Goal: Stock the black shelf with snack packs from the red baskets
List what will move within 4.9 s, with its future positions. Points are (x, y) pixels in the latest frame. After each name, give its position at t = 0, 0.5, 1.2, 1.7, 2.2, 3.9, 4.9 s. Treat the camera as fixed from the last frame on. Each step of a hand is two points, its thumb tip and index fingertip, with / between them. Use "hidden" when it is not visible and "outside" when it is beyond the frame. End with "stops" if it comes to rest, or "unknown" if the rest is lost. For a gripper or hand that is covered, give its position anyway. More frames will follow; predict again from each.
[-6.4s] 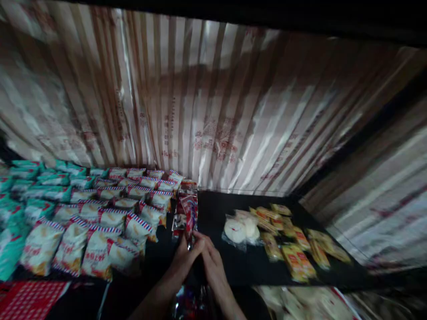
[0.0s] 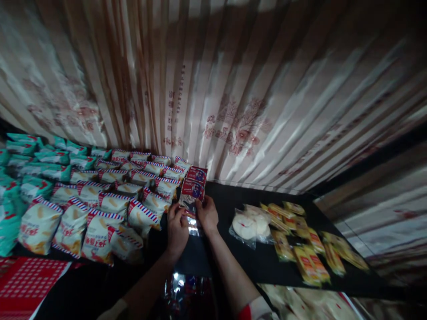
left hand: (182, 217)/(187, 209) (193, 220)/(195, 207) (196, 219)/(198, 206) (196, 218)/(198, 206) (196, 218)/(197, 207) (146, 297)/(150, 289) (148, 301)/(149, 302)
right hand: (199, 199)/(203, 198) (206, 187)/(208, 185) (206, 173)/(206, 176) (202, 170)/(204, 171) (203, 170)/(205, 172) (166, 308)/(163, 298) (173, 308)/(166, 284)

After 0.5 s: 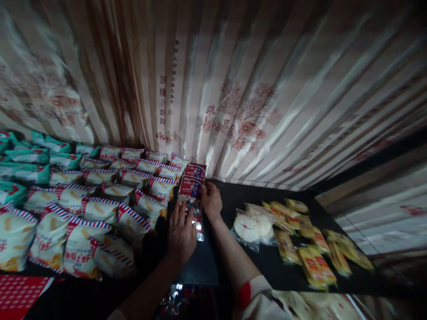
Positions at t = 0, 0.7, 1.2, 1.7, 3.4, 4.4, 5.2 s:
red and silver snack pack: hidden hidden hidden hidden (152, 319) outside outside
left hand: (192, 224)/(194, 209) (194, 223)/(196, 207) (195, 221)/(196, 207) (195, 222)/(196, 208) (141, 308)/(145, 298) (142, 316)/(144, 316) unknown
right hand: (205, 187)/(207, 184) (205, 171)/(205, 174) (201, 168)/(202, 169) (202, 167)/(204, 169) (163, 319)/(160, 307) (171, 319)/(163, 292) outside/(207, 313)

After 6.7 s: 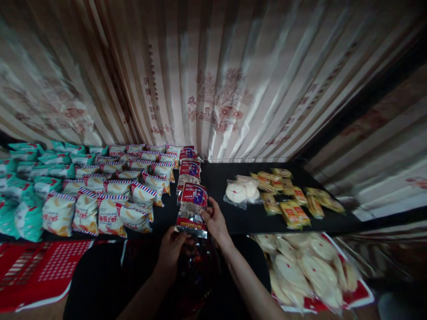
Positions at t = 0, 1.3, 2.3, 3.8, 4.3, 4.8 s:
red and silver snack pack: (193, 211) (189, 226) (221, 241) (190, 223) (191, 225) (188, 228)
left hand: (190, 230)/(186, 231) (180, 251)/(187, 251) (193, 190)/(194, 181) (193, 248)/(196, 232) (192, 249)/(196, 232) (191, 257)/(195, 239)
right hand: (200, 209)/(206, 197) (196, 227)/(197, 218) (229, 236)/(227, 228) (200, 197)/(198, 191) (195, 199)/(198, 192) (198, 208)/(201, 199)

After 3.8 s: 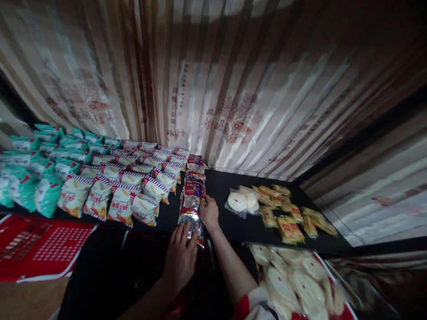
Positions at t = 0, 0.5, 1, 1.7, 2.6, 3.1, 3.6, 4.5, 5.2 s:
red and silver snack pack: hidden hidden hidden (165, 259) (160, 266) (162, 276) (183, 263) (200, 181) (195, 165)
right hand: (204, 200)/(202, 195) (199, 201)/(202, 195) (204, 209)/(206, 202) (167, 276)/(163, 269) (165, 268)/(159, 263) (177, 272)/(170, 266) (196, 261)/(205, 239) (206, 182)/(208, 175) (200, 167)/(200, 161)

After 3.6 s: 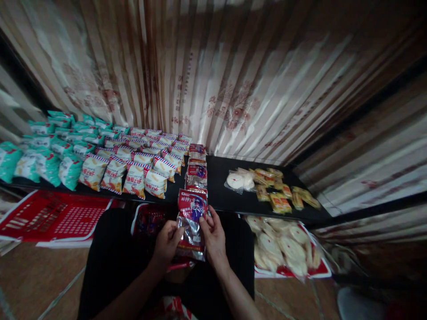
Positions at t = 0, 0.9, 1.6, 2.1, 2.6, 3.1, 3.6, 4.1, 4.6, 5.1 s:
red and silver snack pack: (191, 224) (202, 167) (197, 154) stops
red and silver snack pack: hidden hidden hidden hidden hidden (175, 234) (171, 238) (176, 235) (172, 234) (169, 227)
left hand: (186, 227)/(182, 230) (205, 183)/(206, 172) (203, 166)/(201, 159) (204, 165)/(204, 160) (200, 194)/(206, 189) (176, 254)/(181, 255) unknown
right hand: (203, 217)/(209, 206) (209, 163)/(210, 158) (202, 152)/(203, 147) (203, 152)/(204, 148) (204, 179)/(200, 177) (181, 240)/(178, 237) (180, 239)/(176, 230) (183, 232)/(177, 224) (179, 235)/(169, 231) (177, 236)/(173, 233)

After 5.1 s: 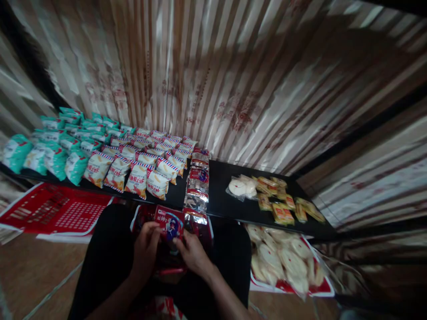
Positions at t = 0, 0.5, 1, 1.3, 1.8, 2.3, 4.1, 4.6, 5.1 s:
red and silver snack pack: (168, 229) (194, 206) (201, 176) (199, 174) stops
left hand: (160, 228)/(160, 229) (185, 222)/(184, 222) (198, 190)/(192, 179) (197, 184)/(194, 175) (197, 186)/(197, 178) (190, 196)/(196, 193) unknown
right hand: (176, 239)/(172, 235) (205, 204)/(207, 195) (211, 172)/(213, 164) (208, 169)/(210, 163) (207, 173)/(208, 168) (212, 185)/(211, 179) unknown

